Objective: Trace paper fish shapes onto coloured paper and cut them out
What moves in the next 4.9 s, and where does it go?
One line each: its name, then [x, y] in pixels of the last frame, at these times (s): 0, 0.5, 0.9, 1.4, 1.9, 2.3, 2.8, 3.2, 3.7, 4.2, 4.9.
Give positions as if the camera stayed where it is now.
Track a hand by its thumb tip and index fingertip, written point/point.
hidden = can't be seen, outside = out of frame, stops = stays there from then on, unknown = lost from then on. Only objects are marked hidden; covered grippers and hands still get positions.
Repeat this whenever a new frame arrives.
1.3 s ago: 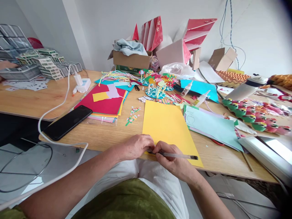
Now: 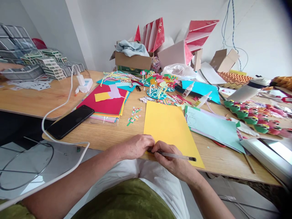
clear pen with black tip: [172, 156] [174, 154] [172, 155] [197, 155] [178, 155] [177, 155] [175, 150] [168, 139] [168, 140] [166, 142] [165, 143]
left hand: [150, 146]/[153, 155] [150, 146]/[154, 155] [148, 146]/[151, 153] [149, 145]/[154, 150] [154, 155]/[160, 158] [155, 175]/[164, 161] [146, 171]/[157, 154] [147, 171]/[158, 152] [151, 172]/[160, 154] [148, 172]/[160, 154] [147, 171]/[160, 153]
right hand: [157, 153]/[155, 156] [158, 154]/[155, 156] [155, 153]/[152, 156] [176, 144]/[174, 144] [163, 145]/[161, 145] [162, 145]/[160, 146] [160, 144]/[158, 146] [155, 144]/[154, 146] [155, 146]/[154, 148] [154, 148]/[152, 151] [153, 148]/[150, 150]

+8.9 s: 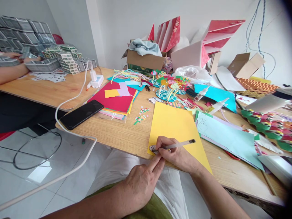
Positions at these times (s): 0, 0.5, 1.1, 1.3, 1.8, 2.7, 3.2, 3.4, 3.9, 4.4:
clear pen with black tip: [174, 146] [174, 144] [173, 144] [173, 145] [173, 146] [173, 144] [173, 144] [175, 146] [183, 163] [180, 164]
white paper fish template: [156, 150] [156, 149] [156, 150] [156, 150] [156, 150] [156, 150] [156, 150] [156, 150] [161, 151] [165, 153]
left hand: [151, 173]/[165, 155] [151, 173]/[165, 156] [150, 173]/[165, 158] [150, 172]/[165, 157] [151, 173]/[166, 157] [152, 173]/[165, 158] [152, 174]/[166, 158] [153, 173]/[167, 159] [155, 173]/[170, 166] [151, 148]/[160, 147]
right hand: [161, 151]/[158, 152] [163, 152]/[161, 153] [162, 150]/[159, 152] [160, 150]/[158, 152] [160, 150]/[157, 152] [159, 149]/[158, 151] [159, 147]/[157, 149] [158, 145]/[157, 147] [170, 156]/[167, 147] [174, 155]/[169, 150]

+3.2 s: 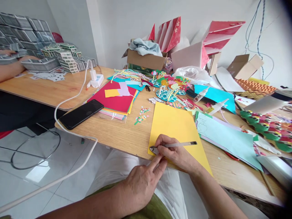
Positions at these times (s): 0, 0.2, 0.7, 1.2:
clear pen with black tip: [173, 145] [176, 147] [184, 164] [181, 165]
white paper fish template: [156, 150] [156, 150] [161, 151] [165, 153]
left hand: [152, 174]/[166, 158] [153, 174]/[167, 160] [155, 174]/[170, 166] [152, 149]/[160, 148]
right hand: [159, 148]/[158, 150] [159, 145]/[157, 147] [171, 156]/[167, 147] [174, 155]/[169, 150]

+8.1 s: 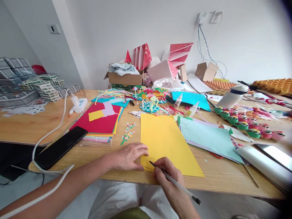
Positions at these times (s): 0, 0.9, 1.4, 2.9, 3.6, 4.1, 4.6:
clear pen with black tip: [173, 181] [168, 176] [167, 176] [167, 176] [172, 180] [169, 177] [167, 175]
right hand: [156, 167]/[155, 169] [152, 165]/[152, 168] [152, 166]/[151, 168] [152, 165]/[151, 168] [156, 171]/[156, 176] [153, 165]/[152, 169] [153, 165]/[151, 168]

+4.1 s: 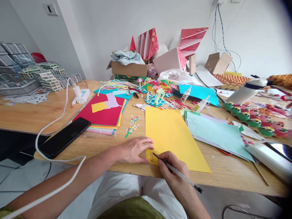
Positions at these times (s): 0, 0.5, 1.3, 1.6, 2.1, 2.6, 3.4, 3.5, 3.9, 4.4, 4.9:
right hand: [159, 160]/[158, 163] [159, 159]/[157, 162] [162, 164]/[161, 169] [159, 160]/[157, 162] [160, 162]/[159, 166] [162, 164]/[162, 169] [159, 165]/[157, 167] stops

